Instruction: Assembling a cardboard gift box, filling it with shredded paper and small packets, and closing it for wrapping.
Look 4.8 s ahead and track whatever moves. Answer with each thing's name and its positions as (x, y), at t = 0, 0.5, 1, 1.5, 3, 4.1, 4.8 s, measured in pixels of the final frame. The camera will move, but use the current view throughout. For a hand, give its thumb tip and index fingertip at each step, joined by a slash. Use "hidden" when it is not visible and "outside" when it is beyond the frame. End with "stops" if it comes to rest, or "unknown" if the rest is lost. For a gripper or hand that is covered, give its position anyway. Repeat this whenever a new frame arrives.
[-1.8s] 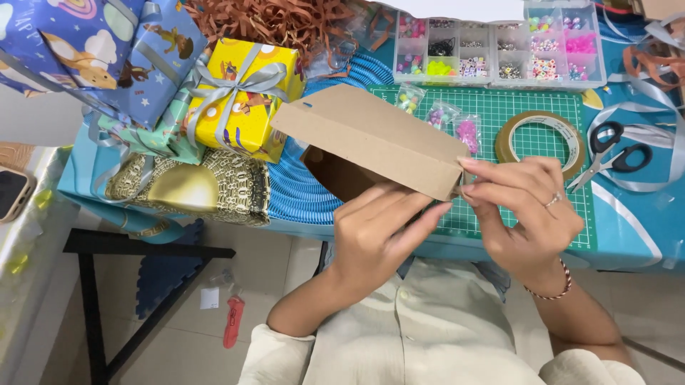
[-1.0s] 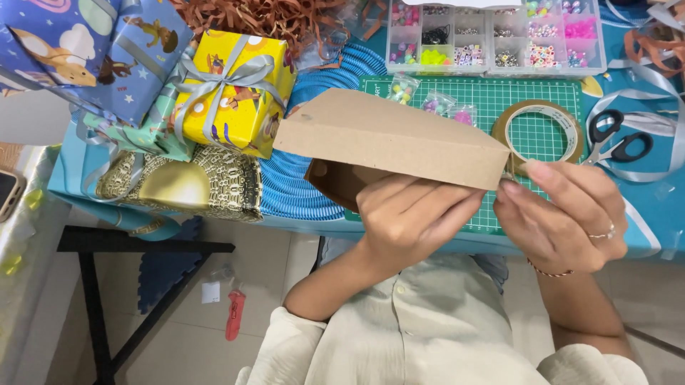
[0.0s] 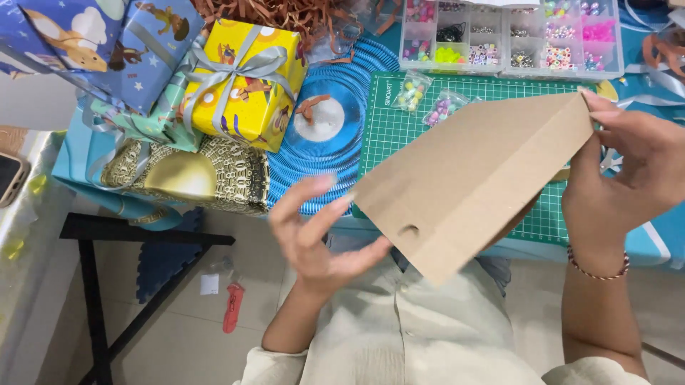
brown cardboard box: (476, 182) (477, 186) (491, 182) (515, 190) (516, 189) (511, 157) (510, 152)
left hand: (391, 226)/(344, 201) (430, 244)/(434, 218) (422, 250)/(445, 245) (437, 260)/(439, 255) (452, 250)/(446, 238) (458, 223)/(452, 229) (458, 216)/(447, 239)
right hand: (585, 111)/(607, 115) (492, 262)/(503, 268) (475, 264)/(509, 275) (496, 243)/(511, 249) (489, 244)/(501, 236) (498, 225)/(511, 223) (499, 226)/(511, 219)

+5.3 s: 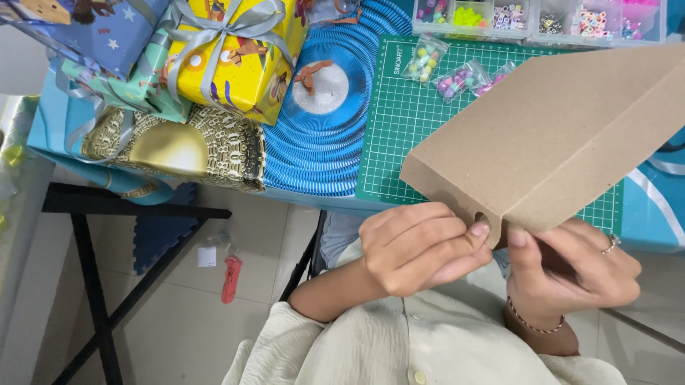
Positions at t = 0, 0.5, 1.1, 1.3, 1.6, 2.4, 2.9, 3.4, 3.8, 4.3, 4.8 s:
brown cardboard box: (544, 139) (546, 135) (548, 136) (544, 136) (537, 137) (528, 150) (538, 147) (541, 144) (536, 144) (538, 139) (542, 137)
left hand: (484, 223)/(474, 239) (493, 234)/(481, 231) (485, 229)/(485, 224) (482, 222)/(478, 221) (488, 239)/(485, 228) (491, 234)/(474, 251) (418, 209)/(403, 158) (398, 174)/(411, 166) (470, 227)/(460, 210) (487, 231)/(480, 224) (485, 224)/(490, 219)
right hand: (523, 223)/(529, 221) (526, 224)/(533, 211) (527, 229)/(531, 215) (520, 229)/(514, 222) (502, 230)/(518, 218) (520, 205)/(515, 225) (512, 233)/(529, 215) (505, 219)/(527, 207) (492, 216)/(518, 209) (509, 208)/(519, 216) (533, 214)/(519, 218)

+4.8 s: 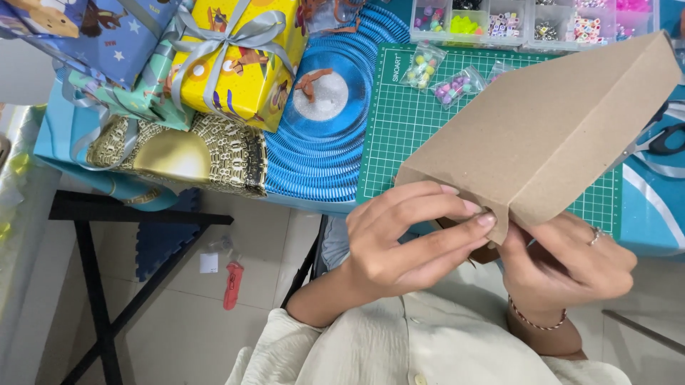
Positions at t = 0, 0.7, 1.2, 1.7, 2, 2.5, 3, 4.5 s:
brown cardboard box: (537, 139) (518, 147) (523, 140) (515, 138) (515, 140) (543, 154) (545, 166) (525, 157)
left hand: (483, 224)/(487, 219) (483, 244)/(480, 235) (488, 248)/(482, 247) (491, 258)/(484, 249) (494, 264)/(486, 250) (475, 244)/(472, 231) (471, 236)/(470, 225) (469, 235)/(491, 187)
right hand: (531, 216)/(517, 220) (511, 211)/(508, 220) (510, 225)/(512, 221) (515, 237)/(522, 223) (515, 240)/(516, 225) (505, 240)/(519, 230) (502, 233)/(505, 236) (517, 194)/(510, 236)

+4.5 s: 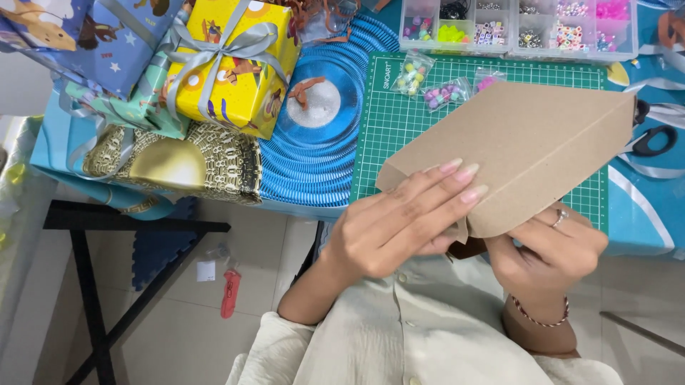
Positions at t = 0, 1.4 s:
brown cardboard box: (508, 160) (513, 202)
left hand: (454, 235)/(474, 189) (425, 157)/(433, 124)
right hand: (504, 196)/(498, 237) (593, 171)/(678, 203)

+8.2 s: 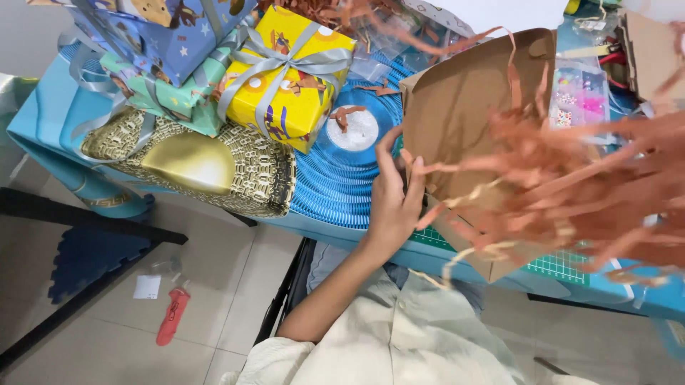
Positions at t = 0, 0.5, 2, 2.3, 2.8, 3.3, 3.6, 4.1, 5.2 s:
brown cardboard box: (482, 150) (511, 169) (521, 185) (525, 184) (525, 179) (520, 176) (524, 177) (527, 168) (526, 177)
bunch of brown shredded paper: hidden (494, 194) (503, 214) (503, 214) (503, 214) (503, 214) (485, 224) (509, 207) (499, 219)
left hand: (419, 162)/(401, 127) (421, 171)/(413, 139) (439, 180)/(450, 159) (437, 180)/(450, 159) (436, 174)/(450, 156) (437, 173)/(450, 157) (438, 174)/(446, 165) (440, 174)/(445, 172) (450, 190)/(431, 148)

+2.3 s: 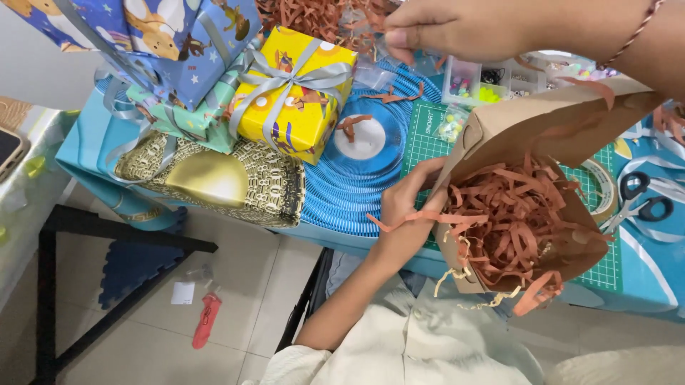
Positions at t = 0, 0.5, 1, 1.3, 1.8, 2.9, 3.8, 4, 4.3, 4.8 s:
brown cardboard box: (530, 187) (529, 183) (523, 179) (528, 180) (531, 171) (529, 181) (525, 181) (526, 182) (505, 183) (505, 181)
bunch of brown shredded paper: (512, 219) (512, 219) (512, 219) (496, 228) (518, 211) (505, 224) (510, 226) (511, 229) (491, 232) (487, 233)
left hand: (442, 185)/(453, 164) (440, 180)/(452, 161) (440, 179)/(453, 162) (441, 180)/(450, 171) (443, 180)/(449, 178) (453, 196)/(432, 154) (426, 205)/(423, 127) (454, 264)/(450, 215) (488, 303)/(443, 248) (482, 291)/(438, 269)

